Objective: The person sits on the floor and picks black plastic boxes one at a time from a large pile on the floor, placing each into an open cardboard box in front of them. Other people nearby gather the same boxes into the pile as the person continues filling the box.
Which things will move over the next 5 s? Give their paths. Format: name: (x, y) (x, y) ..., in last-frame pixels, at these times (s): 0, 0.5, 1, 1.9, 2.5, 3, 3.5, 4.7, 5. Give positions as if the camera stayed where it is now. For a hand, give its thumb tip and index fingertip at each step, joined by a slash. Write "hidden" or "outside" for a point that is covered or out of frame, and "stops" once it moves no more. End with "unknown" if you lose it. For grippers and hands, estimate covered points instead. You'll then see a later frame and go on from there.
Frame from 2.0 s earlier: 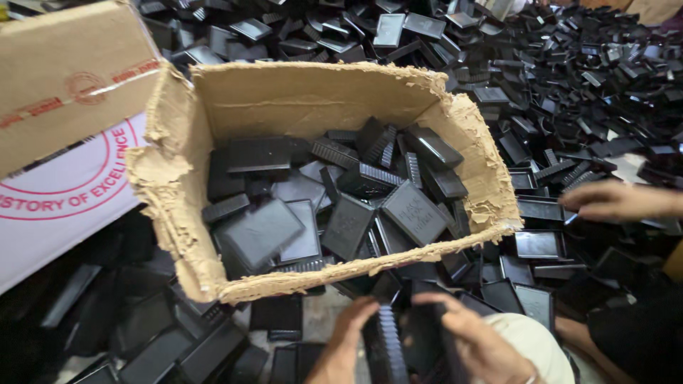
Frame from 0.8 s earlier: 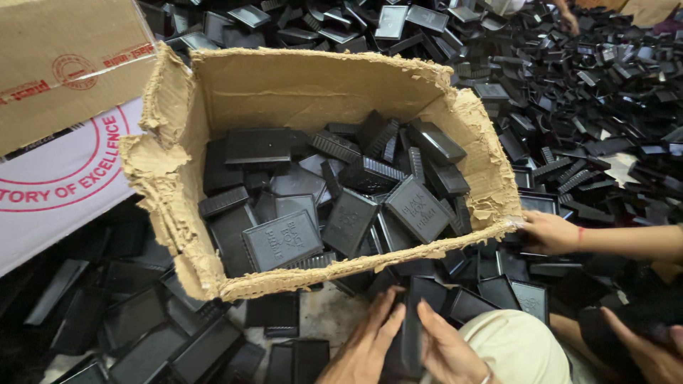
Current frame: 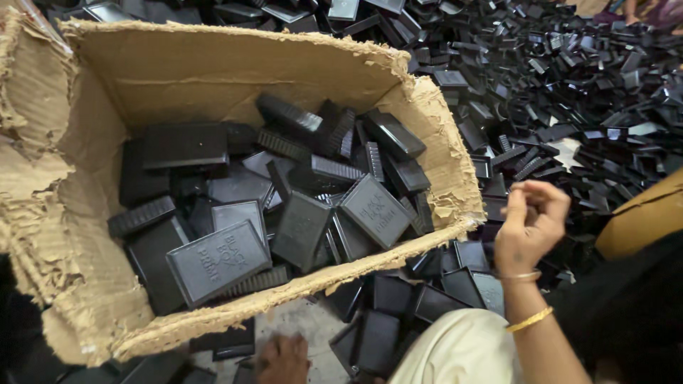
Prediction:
black plastic box: hidden (310, 331) (319, 348) (343, 352) (354, 332) (358, 325) (260, 236) stops
black plastic box: hidden hidden hidden hidden hidden hidden hidden (320, 326) (301, 324)
left hand: (306, 341)/(301, 318) (321, 340)/(303, 292) (326, 360)/(304, 307) (327, 343)/(321, 314) (356, 374)/(344, 318) (323, 349)/(317, 309) (294, 339)/(288, 313) (336, 320)/(315, 286) (319, 322)/(297, 294)
right hand: (517, 185)/(530, 179) (449, 263)/(464, 231) (426, 331)/(411, 285) (384, 360)/(354, 300) (376, 334)/(366, 284) (388, 327)/(387, 300) (534, 190)/(542, 186) (441, 249)/(453, 233) (457, 226)/(470, 232)

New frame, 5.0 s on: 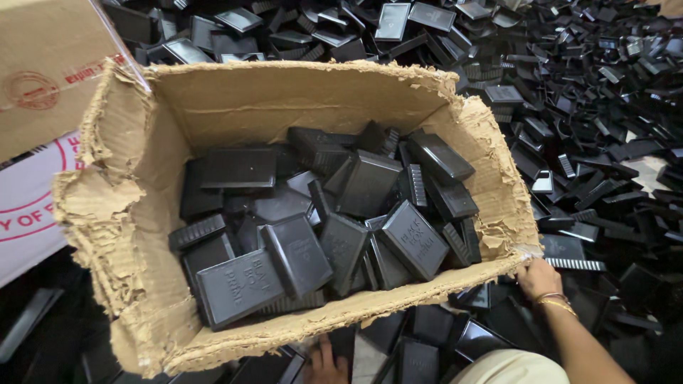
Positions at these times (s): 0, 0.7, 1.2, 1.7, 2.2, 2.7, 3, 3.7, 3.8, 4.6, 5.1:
black plastic box: (334, 347) (340, 350) (375, 370) (379, 367) (393, 357) (300, 210) stops
black plastic box: hidden hidden hidden hidden hidden (264, 339) (268, 339) (358, 347) (379, 348) (404, 351) (458, 319)
left hand: (353, 344)/(332, 312) (333, 383)/(345, 348) outside/(362, 323) outside/(365, 354) (381, 382)/(374, 335) (290, 358)/(277, 336) (304, 349)/(296, 324) (354, 378)/(330, 341) outside/(337, 349) outside/(387, 350) (372, 371)/(357, 321)
right hand: (507, 254)/(523, 260) (536, 264)/(574, 225) outside/(395, 319) outside/(393, 318) (420, 348)/(411, 318) (609, 210)/(638, 190) (498, 300)/(509, 285) (473, 345)/(479, 291) outside/(418, 336) (423, 340)/(413, 311) (485, 332)/(491, 293)

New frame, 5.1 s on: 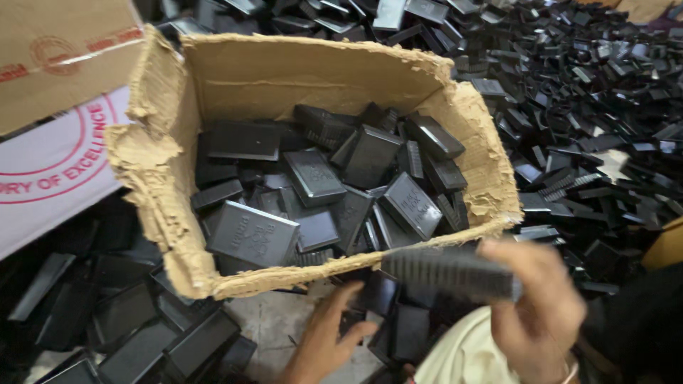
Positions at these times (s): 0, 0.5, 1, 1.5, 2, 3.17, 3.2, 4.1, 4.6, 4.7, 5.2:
black plastic box: (450, 273) (361, 215) stops
black plastic box: (348, 323) (358, 326) (341, 328) (347, 325) (350, 328) (349, 334) (349, 335) (404, 310) (402, 305) (411, 303) (422, 172)
left hand: (371, 328)/(357, 285) (351, 355)/(365, 300) (335, 364)/(332, 303) (343, 364)/(341, 303) (345, 365)/(341, 304) (341, 363)/(345, 310) (341, 365)/(344, 311) (403, 338)/(392, 293) (372, 312)/(366, 288) (376, 321)/(375, 297) (328, 333)/(331, 305)
right hand: (475, 275)/(482, 239) (489, 280)/(509, 257) (498, 294)/(508, 267) (478, 255)/(504, 242) (472, 244)/(492, 235) (464, 297)/(448, 253) (464, 308)/(443, 261) (426, 291)/(414, 267) (416, 303)/(414, 280) (434, 312)/(439, 279) (376, 346)/(365, 321)

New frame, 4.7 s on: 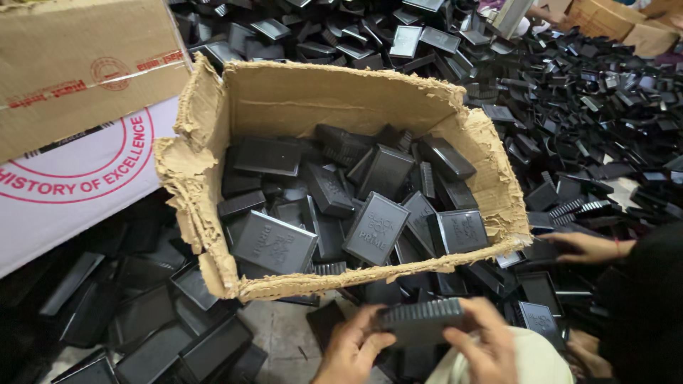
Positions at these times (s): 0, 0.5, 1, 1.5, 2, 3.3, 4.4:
black plastic box: (420, 321) (434, 192) stops
black plastic box: hidden (358, 352) (356, 339) (359, 340) (360, 334) (389, 323) (385, 231)
black plastic box: hidden hidden (302, 340) (302, 340) (302, 340) (302, 340) (296, 327)
left hand: (385, 338)/(384, 313) (334, 349)/(338, 321) (359, 365)/(347, 336) (355, 338)/(353, 325) (360, 371)/(359, 302) (392, 351)/(383, 315) (316, 346)/(300, 311)
right hand: (443, 331)/(449, 298) (384, 364)/(373, 338) (371, 366)/(363, 349) (403, 350)/(421, 317) (393, 365)/(399, 318) (410, 334)/(405, 291) (466, 265)/(472, 254)

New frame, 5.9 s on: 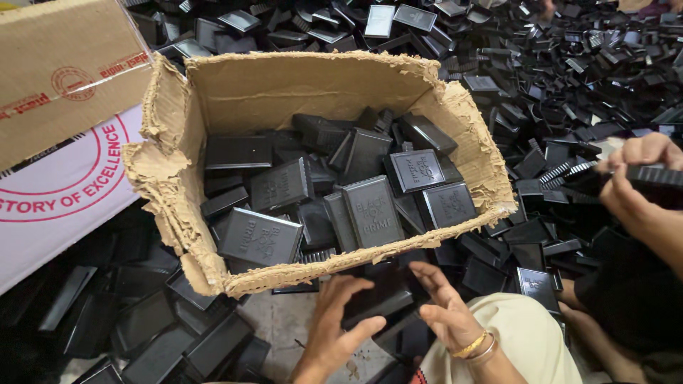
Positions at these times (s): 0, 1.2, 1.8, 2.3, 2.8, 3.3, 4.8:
black plastic box: (379, 295) (394, 206) stops
black plastic box: hidden hidden hidden (345, 347) (325, 309) (381, 300) (376, 154)
left hand: (383, 326)/(371, 288) (409, 366)/(422, 341) (403, 354)/(398, 339) (334, 328)/(336, 313) (339, 330)/(330, 293) (384, 346)/(388, 304) (401, 355)/(416, 329)
right hand: (423, 312)/(413, 267) (465, 239)/(498, 209) (364, 310)/(388, 297) (448, 303)/(444, 288) (400, 318)/(417, 302) (398, 347)/(397, 275) (471, 214)/(496, 187)

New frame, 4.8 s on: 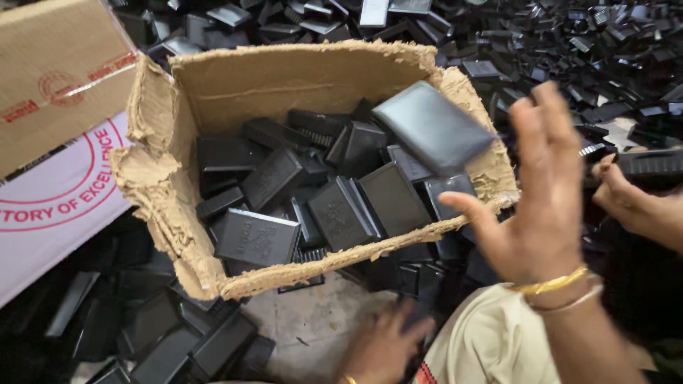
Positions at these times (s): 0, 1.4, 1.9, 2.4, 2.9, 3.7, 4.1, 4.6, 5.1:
black plastic box: (412, 318) (401, 304) (217, 189) stops
black plastic box: hidden hidden hidden (359, 331) (399, 298) (406, 297) (397, 285) (373, 165) (373, 165)
black plastic box: hidden hidden hidden hidden (324, 308) (324, 308) (324, 308) (333, 307) (344, 297)
left hand: (407, 348)/(422, 321) (379, 337)/(390, 295) (402, 326)/(394, 298) (364, 350)/(356, 315) (396, 334)/(384, 284) (404, 341)/(393, 286) (379, 307)/(370, 282) (333, 325)/(340, 289) (349, 297)/(342, 269)
right hand: (471, 206)/(496, 178) (420, 311)/(406, 271) (421, 300)/(422, 248) (390, 303)/(381, 255) (406, 280)/(408, 247) (414, 309)/(419, 249) (417, 289)/(412, 264) (464, 224)/(481, 179) (424, 288)/(426, 284)

